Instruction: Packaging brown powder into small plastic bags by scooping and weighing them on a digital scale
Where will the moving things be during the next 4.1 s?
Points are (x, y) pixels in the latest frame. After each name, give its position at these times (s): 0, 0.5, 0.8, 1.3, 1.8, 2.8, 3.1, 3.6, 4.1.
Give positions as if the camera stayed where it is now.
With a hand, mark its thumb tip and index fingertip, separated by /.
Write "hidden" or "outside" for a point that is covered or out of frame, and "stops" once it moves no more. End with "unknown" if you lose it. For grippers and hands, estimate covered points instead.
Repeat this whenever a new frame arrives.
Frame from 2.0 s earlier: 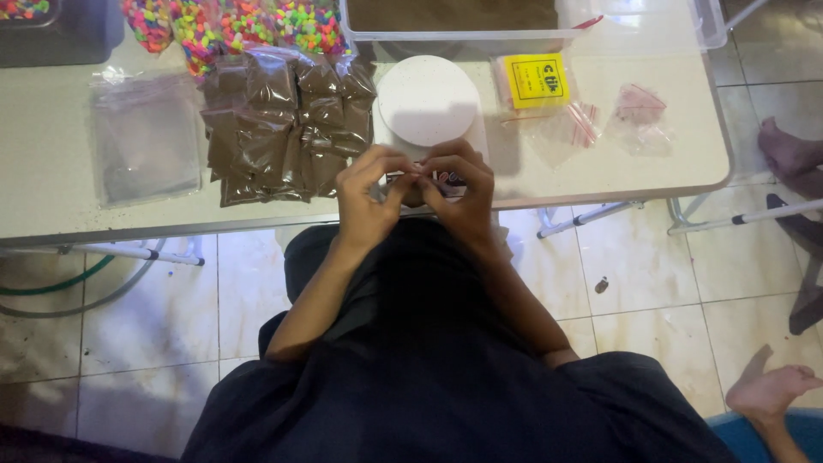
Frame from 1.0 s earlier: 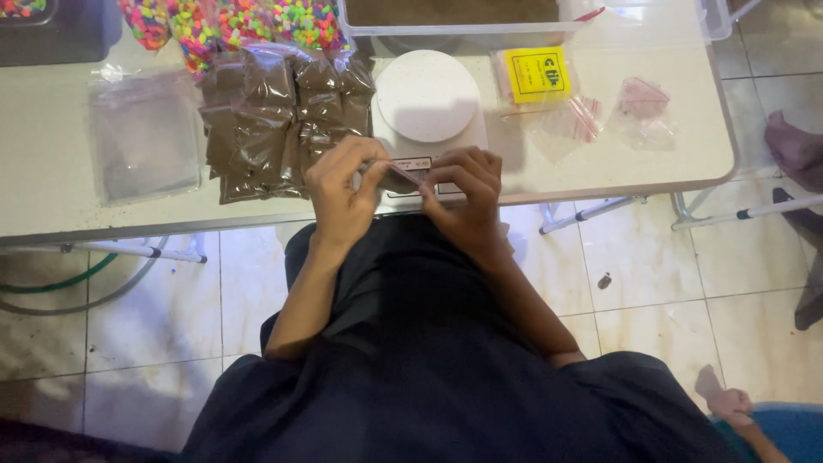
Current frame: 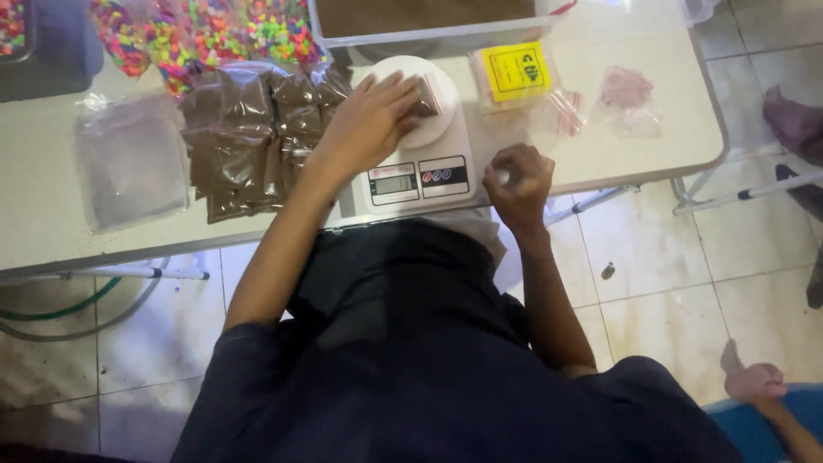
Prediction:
small zip bag of brown powder: (417, 99) (403, 106) (403, 106) (403, 106) (403, 106) outside outside outside outside
left hand: (409, 122)/(423, 82) (408, 146)/(416, 87) (306, 228)/(289, 162) (267, 153)/(261, 131) (297, 149)/(294, 133) outside outside outside outside
right hand: (489, 170)/(495, 171) (487, 172)/(493, 175) (507, 164)/(511, 169) (493, 170)/(498, 175) (492, 171)/(496, 176) (406, 23)/outside (380, 2)/outside outside outside

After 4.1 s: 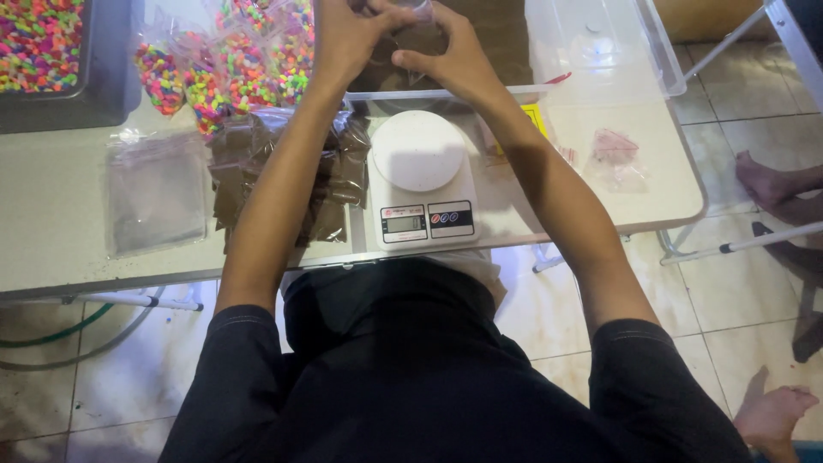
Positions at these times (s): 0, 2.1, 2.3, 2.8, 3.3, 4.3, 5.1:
small zip bag of brown powder: (417, 36) hidden (428, 70) (410, 182) (411, 193) (406, 184) (404, 192)
left hand: (423, 9)/(387, 15) (381, 179)/(375, 170) (386, 144)/(370, 104) (387, 163)/(387, 171) (422, 206)/(398, 149) (412, 196)/(398, 171) (416, 198)/(403, 174)

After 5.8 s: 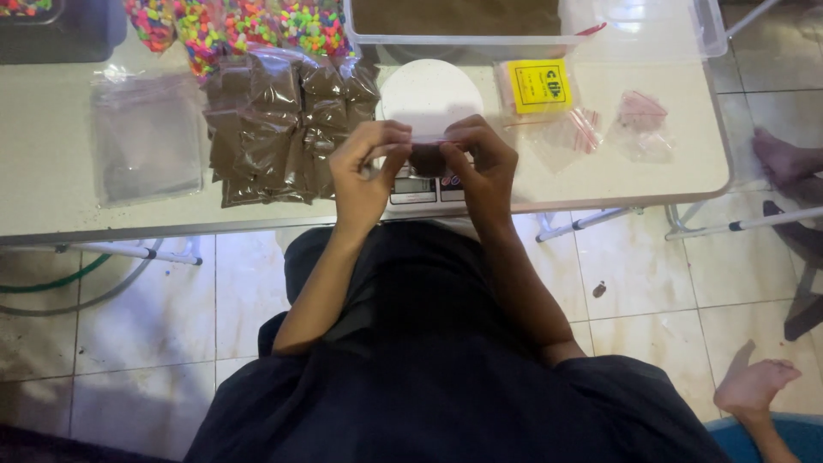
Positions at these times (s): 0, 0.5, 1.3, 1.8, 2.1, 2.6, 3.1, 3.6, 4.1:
small zip bag of brown powder: (426, 154) (415, 172) (414, 164) (433, 128) (450, 97) stops
left hand: (416, 144)/(410, 137) (419, 150)/(416, 156) (408, 145)/(403, 154) (429, 83)/(429, 93) (454, 100)/(453, 67) (451, 129)/(452, 63) (364, 177)/(367, 143) (378, 167)/(381, 146) (423, 139)/(421, 102)
right hand: (441, 143)/(443, 141) (415, 159)/(419, 155) (430, 154)/(436, 155) (489, 132)/(489, 127) (530, 136)/(526, 139) (537, 141)/(530, 149) (572, 158)/(547, 152) (571, 154)/(544, 149) (562, 158)/(541, 153)

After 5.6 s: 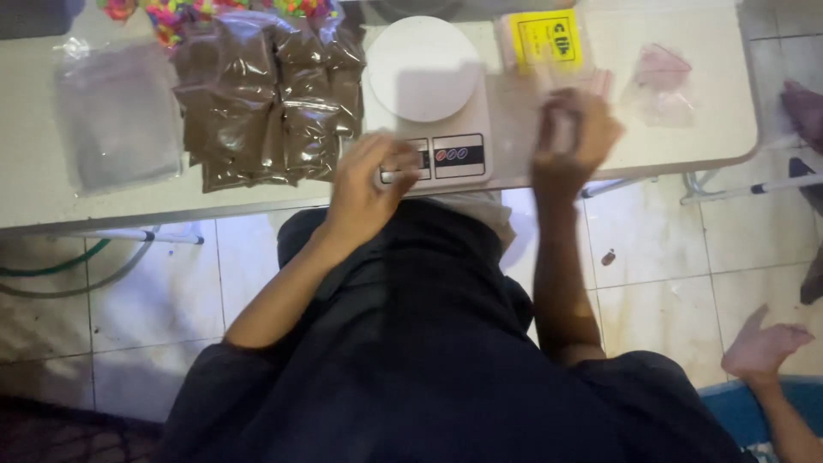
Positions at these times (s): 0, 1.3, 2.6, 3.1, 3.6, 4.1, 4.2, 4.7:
small clear zip bag: (566, 103) (358, 130) (357, 139) (326, 106) (352, 66) outside outside outside
left hand: (420, 173)/(413, 154) (365, 149)/(358, 130) (379, 133)/(354, 128) (356, 121)/(348, 118) (381, 99)/(363, 11) outside outside outside
right hand: (547, 106)/(545, 110) (372, 133)/(379, 128) (385, 145)/(379, 135) (375, 140)/(351, 134) (401, 109)/(385, 88) outside outside outside

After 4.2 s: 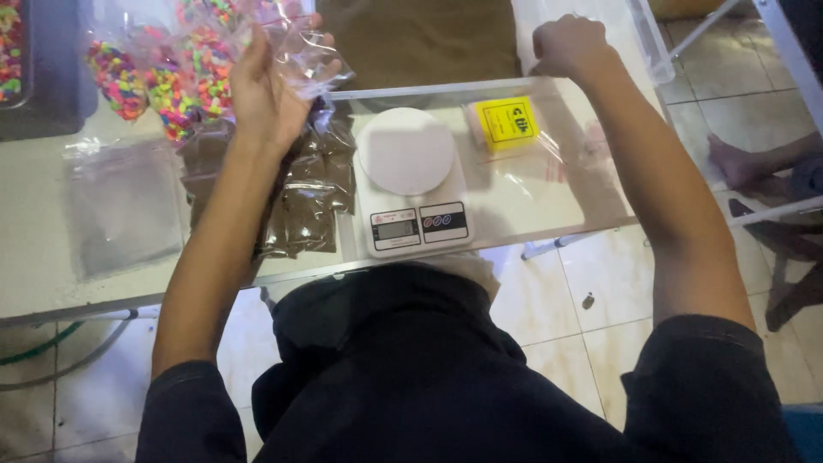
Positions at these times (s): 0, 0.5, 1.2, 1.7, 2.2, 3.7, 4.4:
small clear zip bag: (309, 54) (293, 44) (341, 40) (341, 38) (346, 40) (321, 14) (322, 25)
red plastic scoop: (534, 69) (474, 34) (397, 47) (424, 33) (406, 43) outside (400, 43)
left hand: (260, 27)/(295, 12) (243, 7)/outside (372, 60)/(342, 11) (370, 57)/(341, 10) (376, 65)/(348, 13) outside (349, 35)/(327, 8)
right hand: (532, 73)/(539, 54) (495, 28)/(495, 12) (393, 46)/(396, 47) (429, 33)/(432, 31) (408, 41)/(420, 39) outside (399, 42)/(395, 41)

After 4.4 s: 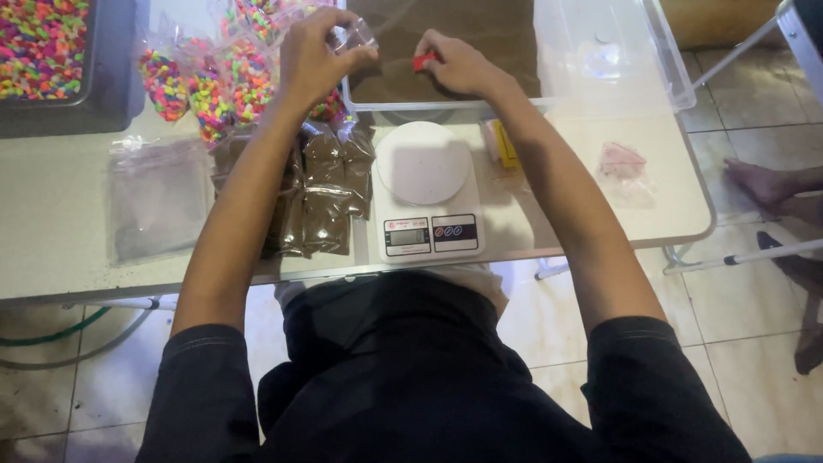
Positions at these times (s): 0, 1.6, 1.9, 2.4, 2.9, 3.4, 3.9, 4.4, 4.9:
small clear zip bag: (352, 41) (371, 39) (351, 34) (347, 23) (365, 32) (369, 37) (379, 34) (370, 16) (348, 29)
red plastic scoop: (424, 60) (444, 10) (472, 20) (426, 46) (442, 29) (442, 16) (396, 22) (449, 4) (421, 59)
left hand: (377, 51)/(358, 26) (360, 3)/(378, 3) outside/(338, 9) (361, 19)/outside (395, 55)/(370, 10) (396, 59)/(366, 15) (406, 44)/(396, 11) outside (340, 3)/(366, 12)
right hand: (424, 60)/(420, 59) (469, 2)/outside (497, 20)/outside (429, 48)/(427, 45) (448, 28)/(444, 24) (448, 16)/(445, 12) (406, 26)/(408, 6) (471, 3)/outside (423, 58)/(424, 57)

